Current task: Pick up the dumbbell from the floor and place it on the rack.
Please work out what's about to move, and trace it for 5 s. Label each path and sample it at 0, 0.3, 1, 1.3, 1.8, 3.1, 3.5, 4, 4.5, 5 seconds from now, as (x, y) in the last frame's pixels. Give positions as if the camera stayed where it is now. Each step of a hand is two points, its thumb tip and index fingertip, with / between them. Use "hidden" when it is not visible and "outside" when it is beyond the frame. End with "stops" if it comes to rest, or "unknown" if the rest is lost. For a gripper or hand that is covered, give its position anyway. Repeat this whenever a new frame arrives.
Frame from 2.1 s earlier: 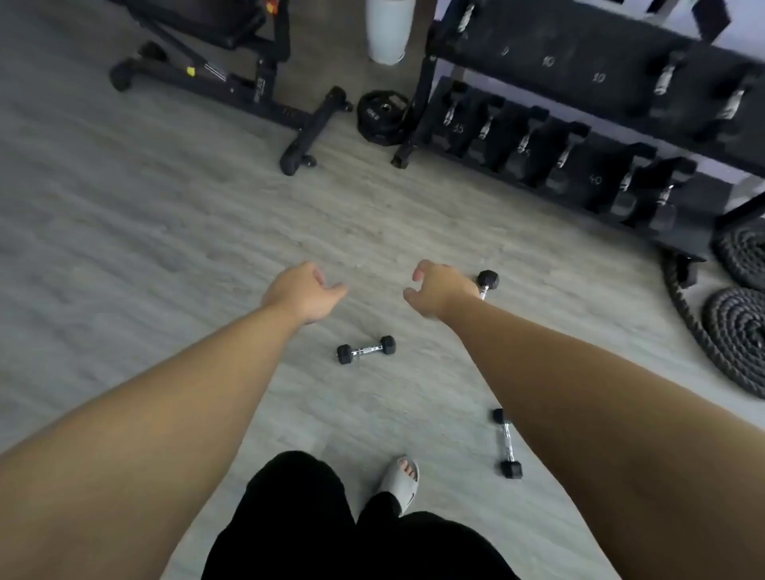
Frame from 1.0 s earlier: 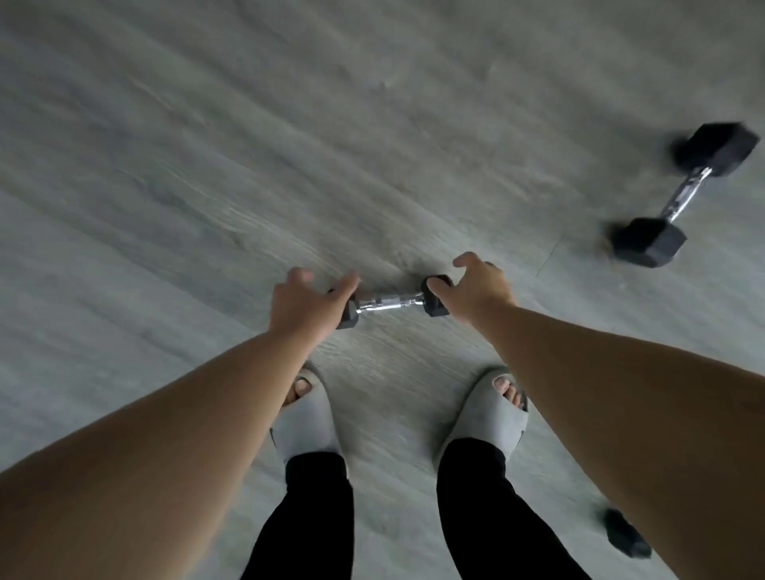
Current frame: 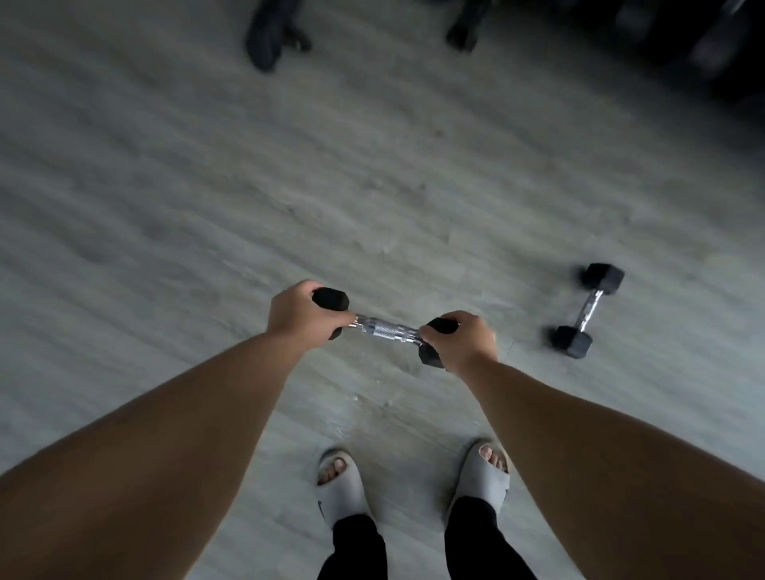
small black hex dumbbell: (386, 329) (450, 100) outside outside outside outside outside outside stops
left hand: (355, 311)/(335, 296) (407, 18)/outside unknown
right hand: (425, 326)/(433, 323) (519, 141)/(536, 146) outside outside outside outside outside outside outside outside

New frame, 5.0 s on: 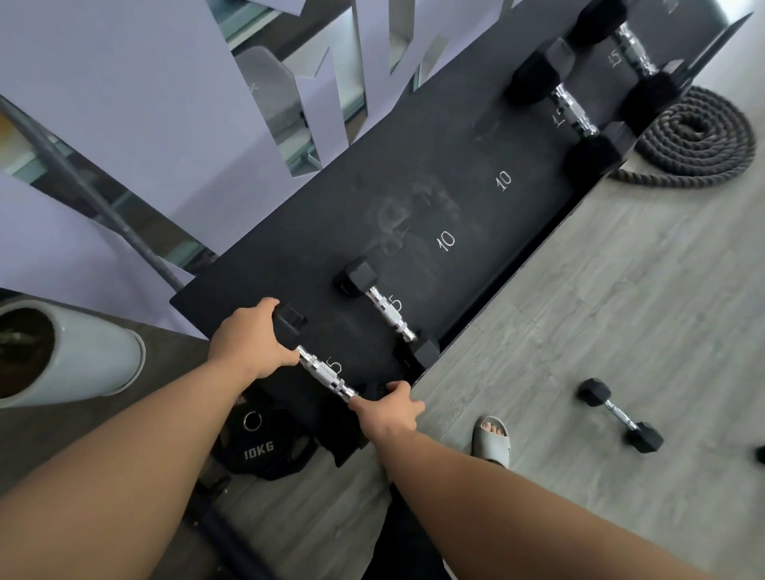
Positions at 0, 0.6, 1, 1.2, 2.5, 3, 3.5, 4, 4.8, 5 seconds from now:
medium black hex dumbbell: (325, 373) (409, 253) (501, 181) (519, 167) (516, 182) stops
left hand: (299, 352)/(276, 302) (394, 226)/(371, 174) (488, 157)/(475, 113) (504, 146)/(497, 101) (483, 172)/(475, 161) (639, 284)/(620, 261) outside outside (727, 406)/(696, 389) (673, 397)/(649, 384)
right hand: (351, 397)/(387, 389) (437, 277)/(471, 280) (516, 212)/(544, 218) (529, 199)/(558, 206) (591, 214)/(600, 204) (738, 357)/(746, 343) outside outside outside (705, 429)/(705, 426)

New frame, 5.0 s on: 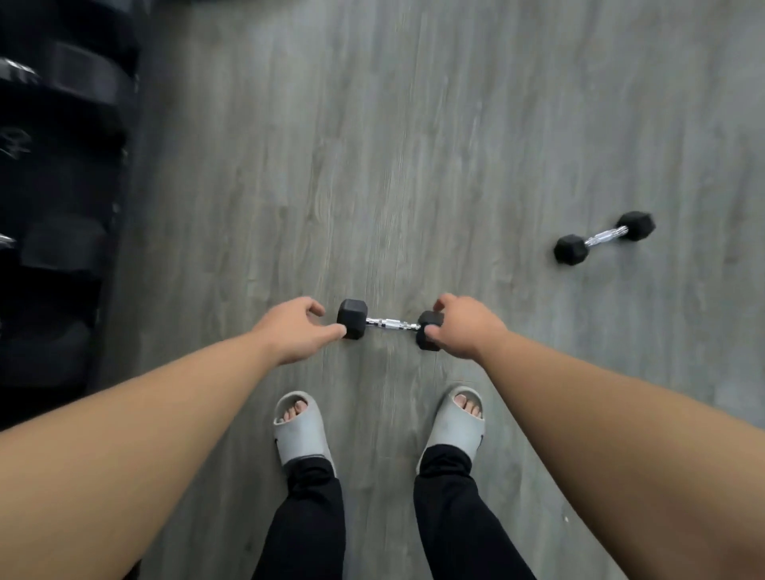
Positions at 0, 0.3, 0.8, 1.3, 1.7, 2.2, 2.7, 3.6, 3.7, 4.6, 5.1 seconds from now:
medium black hex dumbbell: (392, 324) (390, 324) (387, 323) (282, 251) hidden hidden hidden outside hidden hidden hidden
left hand: (349, 324)/(327, 313) (367, 319)/(344, 303) (363, 323)/(344, 299) (204, 238)/(174, 180) unknown
right hand: (428, 325)/(438, 311) (416, 320)/(433, 305) (409, 329)/(425, 313) (330, 264)/(369, 237) unknown

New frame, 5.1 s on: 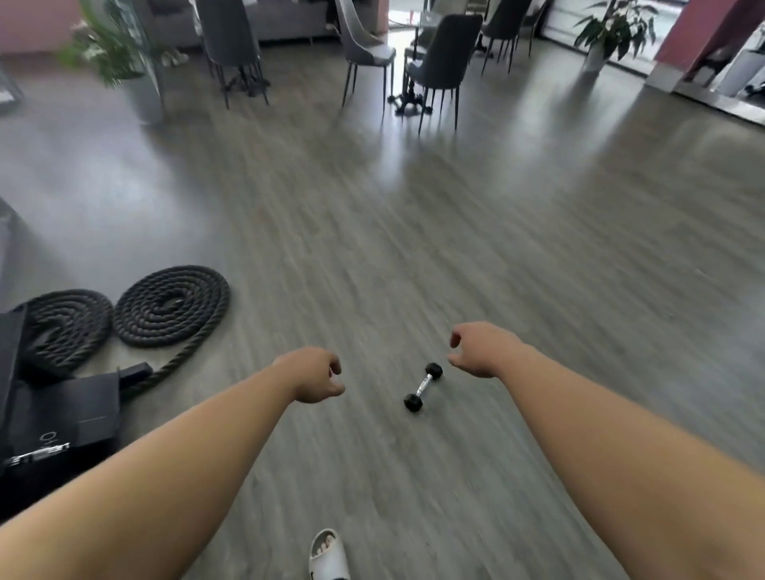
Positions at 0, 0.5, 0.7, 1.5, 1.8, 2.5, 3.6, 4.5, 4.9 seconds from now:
small black hex dumbbell: (423, 386) (423, 386) (423, 386) (423, 386) (423, 386) (423, 388) (246, 402) outside hidden
left hand: (346, 385)/(336, 372) (406, 336)/(391, 330) (434, 342)/(417, 339) (410, 361)/(398, 370) (427, 379)/(412, 394) (417, 396)/(405, 402) (247, 432)/(197, 496) unknown
right hand: (451, 355)/(453, 346) (488, 304)/(484, 296) (497, 305)/(490, 299) (440, 319)/(439, 317) (437, 352)/(437, 348) (429, 377)/(429, 369) (262, 360)/(255, 342) outside outside

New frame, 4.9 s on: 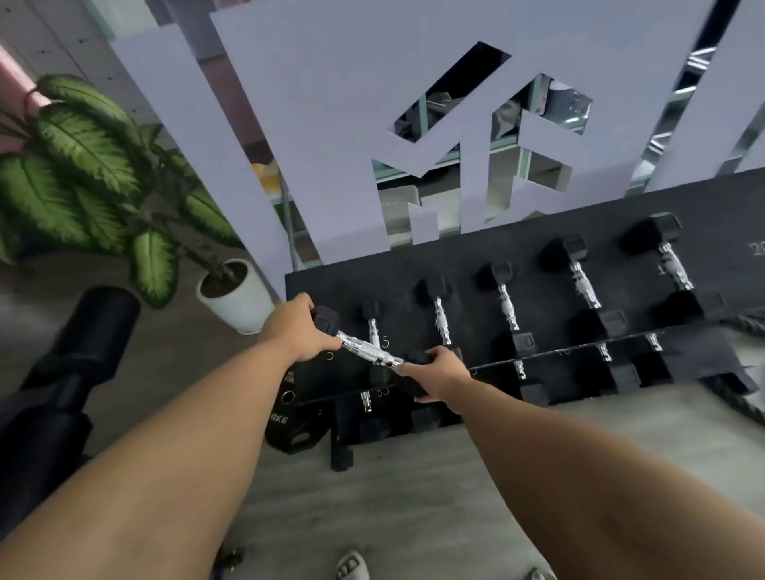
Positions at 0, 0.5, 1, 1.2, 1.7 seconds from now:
small black hex dumbbell: (367, 350) (310, 352) (303, 349) (304, 351) (322, 347)
left hand: (338, 342)/(312, 316) (294, 333)/(289, 308) (295, 333)/(298, 309) (300, 334)/(307, 311) (322, 330)/(326, 313)
right hand: (388, 371)/(414, 361) (319, 380)/(339, 391) (304, 375)/(326, 386) (306, 377)/(333, 394) (335, 377)/(352, 382)

